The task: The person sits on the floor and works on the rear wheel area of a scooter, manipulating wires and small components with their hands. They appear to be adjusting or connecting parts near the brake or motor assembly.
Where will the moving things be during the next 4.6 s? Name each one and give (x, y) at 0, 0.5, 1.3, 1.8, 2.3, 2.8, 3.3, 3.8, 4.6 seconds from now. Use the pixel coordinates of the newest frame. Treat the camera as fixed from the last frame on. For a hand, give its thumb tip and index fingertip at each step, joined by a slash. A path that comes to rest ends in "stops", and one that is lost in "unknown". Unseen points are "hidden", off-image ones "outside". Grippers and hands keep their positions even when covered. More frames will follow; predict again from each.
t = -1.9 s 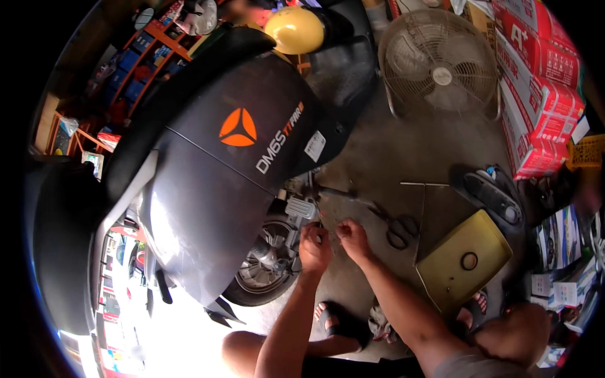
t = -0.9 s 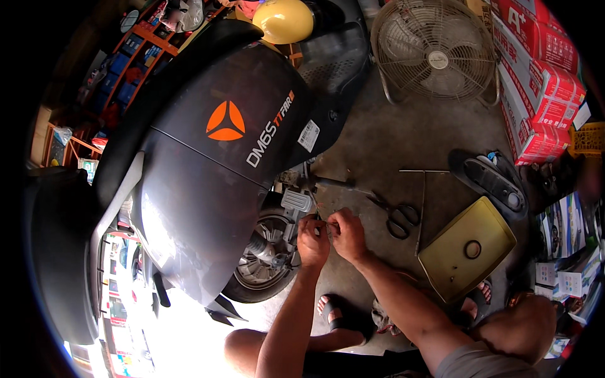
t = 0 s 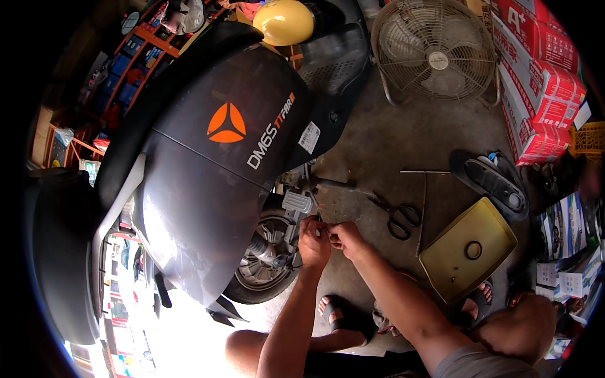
right hand: (328, 229)/(327, 233) (331, 227)/(332, 223) (331, 217)/(335, 220) (336, 220)/(336, 219) (333, 222)/(333, 224) stops

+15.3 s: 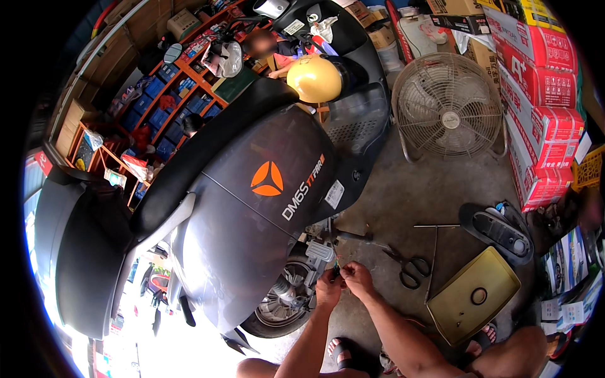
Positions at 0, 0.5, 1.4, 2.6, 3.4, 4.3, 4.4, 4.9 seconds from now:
black electrical tape roll: (478, 296) (478, 296) (478, 296) (379, 296) (367, 300) (364, 294) (357, 288) (352, 269)
left hand: (343, 275)/(340, 271) (338, 281)/(333, 273) (383, 310)/(385, 308) (380, 292)/(386, 292) (378, 296)/(375, 291) (369, 291)/(369, 290) (359, 287)/(359, 285) (341, 286)/(338, 276)
right hand: (342, 269)/(344, 271) (346, 267)/(348, 270) (437, 278)/(438, 278) (396, 292)/(399, 288) (384, 297)/(389, 293) (376, 290)/(372, 287) (369, 283)/(365, 282) (351, 269)/(351, 267)

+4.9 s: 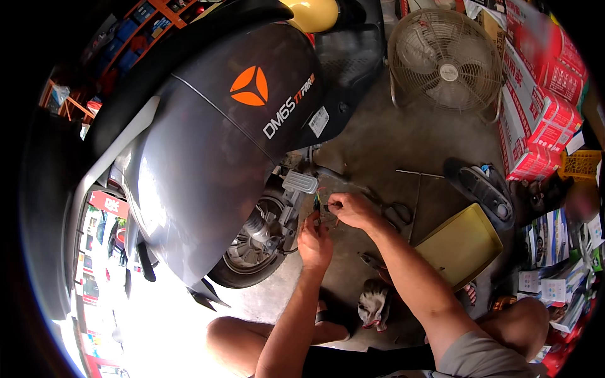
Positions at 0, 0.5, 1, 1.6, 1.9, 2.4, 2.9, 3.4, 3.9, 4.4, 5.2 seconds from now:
black electrical tape roll: (336, 206) (335, 207) (331, 206) (331, 205) (332, 208) (332, 209) (330, 212) (341, 212) (345, 213) (342, 216) (344, 227)
left hand: (321, 226)/(318, 214) (321, 224)/(318, 212) (321, 223)/(319, 214) (322, 213)/(322, 209) (322, 212)/(320, 208) (324, 206)/(320, 210) (322, 208)/(320, 210) (319, 209)/(319, 209) (319, 210)/(316, 211) (332, 212)/(319, 207) (330, 213)/(316, 208)

